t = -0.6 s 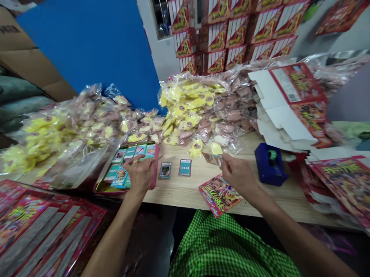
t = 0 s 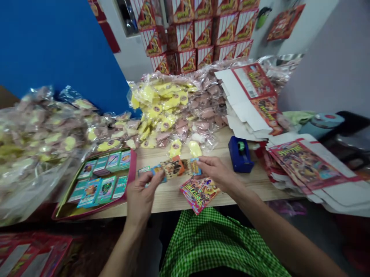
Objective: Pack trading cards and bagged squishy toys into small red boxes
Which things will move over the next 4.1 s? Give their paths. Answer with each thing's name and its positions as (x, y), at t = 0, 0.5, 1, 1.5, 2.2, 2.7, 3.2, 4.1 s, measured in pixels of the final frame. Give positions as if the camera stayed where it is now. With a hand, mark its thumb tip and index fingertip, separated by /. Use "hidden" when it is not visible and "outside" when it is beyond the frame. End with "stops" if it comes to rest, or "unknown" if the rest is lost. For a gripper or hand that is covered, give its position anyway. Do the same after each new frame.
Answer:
small red printed box: (199, 192) (206, 184) (201, 181) (204, 181) (203, 171) (204, 176) (207, 178) (206, 169)
orange-backed trading card: (194, 165) (232, 158) (215, 164) (220, 158) (202, 164) hidden hidden hidden
orange-backed trading card: (169, 168) (233, 157) (216, 164) (221, 158) (203, 164) hidden hidden hidden
left hand: (160, 172)/(161, 180) (217, 192)/(212, 164) (211, 186)/(195, 159) (213, 185)/(183, 168) (200, 177)/(183, 164) (190, 177)/(186, 164) (197, 182)/(191, 166) (198, 177)/(205, 171)
right hand: (196, 163)/(197, 171) (245, 155)/(240, 148) (229, 159)/(221, 159) (233, 161)/(222, 157) (220, 173)/(219, 159) (227, 176)/(218, 174) (224, 183)/(217, 176) (251, 163)/(248, 160)

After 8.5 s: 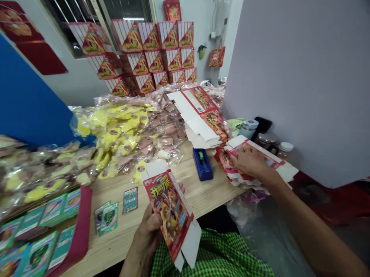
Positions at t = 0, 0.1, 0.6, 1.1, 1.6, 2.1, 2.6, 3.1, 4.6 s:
small red printed box: (169, 212) (169, 214) (169, 206) (172, 238) (164, 253) (158, 260) (159, 260) (157, 194) (143, 201)
left hand: (158, 218)/(171, 189) (164, 224)/(173, 191) (169, 203)/(169, 196) (158, 214)/(160, 205) (154, 225)/(160, 221) (154, 227)/(158, 218) (157, 238)/(159, 231) (158, 205)/(162, 197) (151, 204)/(157, 195)

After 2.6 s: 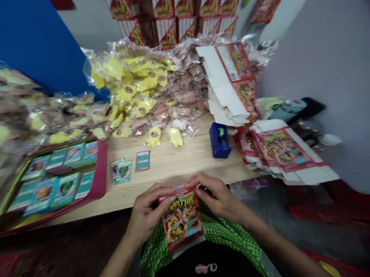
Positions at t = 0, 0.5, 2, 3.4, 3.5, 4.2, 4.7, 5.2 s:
small red printed box: (182, 216) (187, 156) (172, 159) (158, 171) (165, 173) (183, 165) (179, 170) (179, 170)
bagged yellow squishy toy: (175, 137) (175, 137) (175, 137) (200, 152) (194, 162) hidden hidden hidden
teal trading card: (143, 161) (143, 161) (143, 161) (143, 161) (143, 161) (143, 161) (145, 184) (147, 160)
green picture trading card: (123, 172) (123, 172) (123, 172) (123, 172) (123, 172) (123, 172) (126, 186) (125, 171)
left hand: (173, 196)/(175, 191) (176, 169)/(184, 162) (171, 167)/(179, 159) (172, 184)/(162, 154) (177, 186)/(168, 155) (202, 176)/(176, 146) (129, 206)/(130, 185) (116, 187)/(127, 174)
right hand: (200, 186)/(194, 187) (225, 145)/(225, 148) (180, 166)/(183, 135) (203, 143)/(198, 147) (199, 149)/(191, 155) (193, 145)/(189, 144) (148, 200)/(141, 183) (148, 166)/(144, 166)

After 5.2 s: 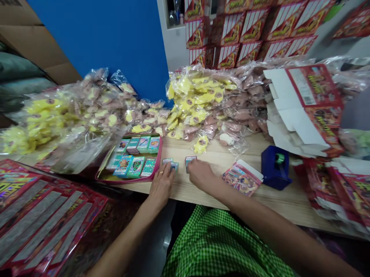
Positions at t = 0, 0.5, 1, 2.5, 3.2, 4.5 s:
small red printed box: (242, 178) (242, 178) (250, 184) (245, 173) (247, 178) (263, 177)
teal trading card: (191, 163) (223, 157) (260, 155) hidden hidden hidden
green picture trading card: (172, 167) (201, 164) (264, 154) hidden hidden hidden
left hand: (165, 178)/(175, 170) (214, 160)/(210, 159) (243, 172)/(242, 168) (216, 168)/(213, 162) (213, 166)/(213, 162) (239, 187)/(246, 177)
right hand: (195, 169)/(190, 169) (234, 155)/(231, 160) (276, 151)/(270, 146) (254, 172)/(241, 165) (255, 177)/(249, 162) (273, 190)/(263, 187)

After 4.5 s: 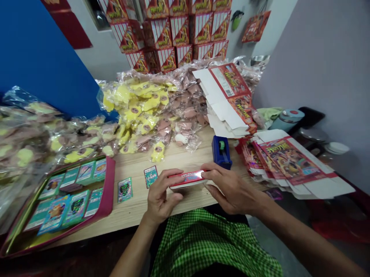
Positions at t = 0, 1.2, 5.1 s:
small red printed box: (188, 180) (191, 172) hidden
left hand: (182, 191)/(186, 180) (185, 180)/(189, 176) outside
right hand: (210, 183)/(202, 183) (226, 166)/(230, 173) unknown

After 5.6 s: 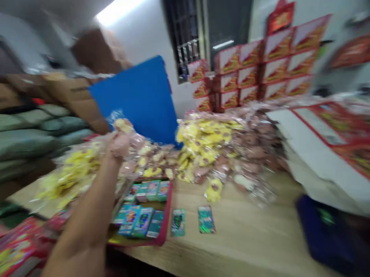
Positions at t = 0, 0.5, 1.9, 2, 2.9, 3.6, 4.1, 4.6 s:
small red printed box: hidden outside outside outside outside outside outside (239, 249)
bunch of bagged pink squishy toys: (172, 168) (271, 206) (264, 222) stops

